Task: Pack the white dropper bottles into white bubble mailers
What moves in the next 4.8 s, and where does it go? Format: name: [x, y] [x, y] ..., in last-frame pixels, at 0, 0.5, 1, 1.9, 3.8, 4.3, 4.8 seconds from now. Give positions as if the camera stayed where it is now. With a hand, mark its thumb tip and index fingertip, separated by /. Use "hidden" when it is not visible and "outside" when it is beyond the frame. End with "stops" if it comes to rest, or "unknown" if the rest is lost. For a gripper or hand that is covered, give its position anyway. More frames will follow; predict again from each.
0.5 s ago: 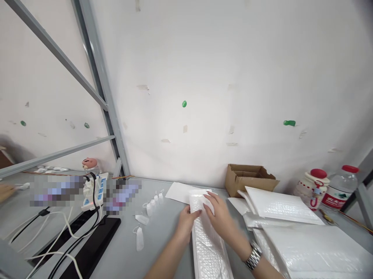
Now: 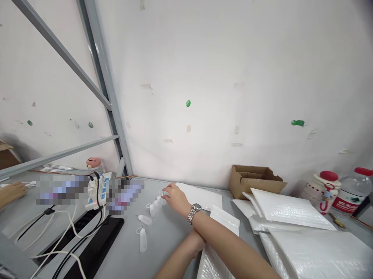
white bubble mailer: [216, 248] [219, 254] [214, 245] [211, 242] hidden [210, 239] [210, 240]
white dropper bottle: [163, 198] [169, 193] [216, 192] hidden hidden hidden hidden
white dropper bottle: [143, 240] [143, 240] [143, 240] [143, 240] hidden [209, 192] hidden
right hand: [164, 195]/[162, 191] [176, 189]/[175, 191] [222, 186]/[224, 191] [222, 199]/[225, 203] unknown

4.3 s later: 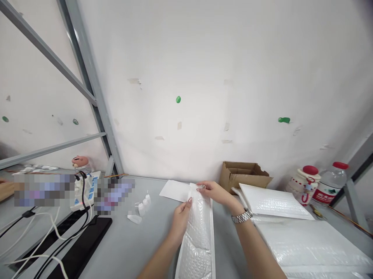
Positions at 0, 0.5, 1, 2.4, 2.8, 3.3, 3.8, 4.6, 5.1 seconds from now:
white bubble mailer: [198, 235] [197, 236] [205, 241] [203, 244] [206, 249] [203, 244] [204, 238] [203, 239] [322, 195]
white bubble mailer: [177, 191] [177, 191] [177, 191] [177, 191] [177, 191] [177, 191] [177, 191] [177, 191] [185, 194]
white dropper bottle: [135, 219] [135, 219] [135, 219] [189, 194] [212, 205] hidden hidden hidden hidden
left hand: [193, 199]/[195, 209] [193, 200]/[194, 211] [198, 202]/[200, 211] [199, 203]/[202, 212] [206, 212]/[204, 225] [203, 209]/[202, 222] [200, 204]/[206, 213] [207, 209]/[208, 214] [205, 215]/[198, 198]
right hand: [199, 189]/[196, 186] [192, 191]/[205, 198] [158, 213]/[157, 209] [184, 192]/[182, 178] [214, 203]/[215, 201] [210, 207]/[215, 216] [209, 208]/[211, 220] [221, 199]/[214, 201] [301, 207]/[322, 191]

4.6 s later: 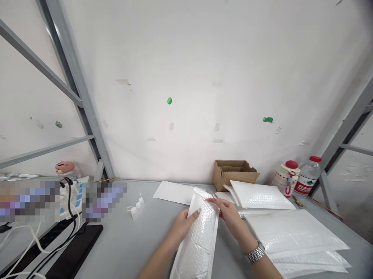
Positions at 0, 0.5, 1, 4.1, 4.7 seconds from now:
white bubble mailer: [198, 236] [299, 185] [257, 195] stops
white bubble mailer: [177, 193] [179, 194] [183, 202] hidden [190, 236]
white dropper bottle: [138, 207] [138, 207] [138, 207] [165, 187] [200, 194]
left hand: [200, 207]/[202, 212] [199, 213]/[192, 198] [191, 204]/[192, 198] unknown
right hand: [213, 196]/[207, 199] [282, 198]/[297, 182] [227, 209]/[226, 208] [168, 187]/[167, 187] [198, 194]/[197, 193]

